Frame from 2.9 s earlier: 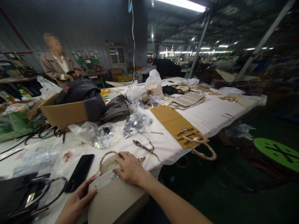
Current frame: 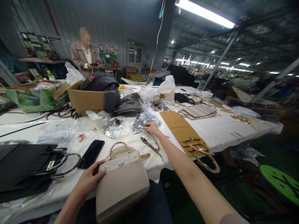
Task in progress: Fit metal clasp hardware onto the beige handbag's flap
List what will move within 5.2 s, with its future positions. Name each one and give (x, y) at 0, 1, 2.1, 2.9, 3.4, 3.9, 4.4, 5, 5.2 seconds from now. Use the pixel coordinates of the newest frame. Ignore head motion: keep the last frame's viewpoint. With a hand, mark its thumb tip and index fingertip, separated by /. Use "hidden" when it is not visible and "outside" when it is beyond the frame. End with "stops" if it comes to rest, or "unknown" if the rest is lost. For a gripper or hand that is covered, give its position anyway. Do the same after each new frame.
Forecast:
beige handbag: (123, 184) (121, 187) (119, 188) stops
small metal clasp piece: hidden (121, 171) (102, 169) (106, 166) (101, 170) (105, 171) stops
left hand: (108, 168)/(106, 162) (107, 171)/(107, 163) (103, 172)/(106, 166) stops
right hand: (144, 128)/(143, 127) (123, 170)/(118, 170) (105, 174)/(104, 174) (107, 167)/(102, 168) (103, 171)/(100, 170) (103, 175)/(102, 172) (104, 174)/(102, 173) stops

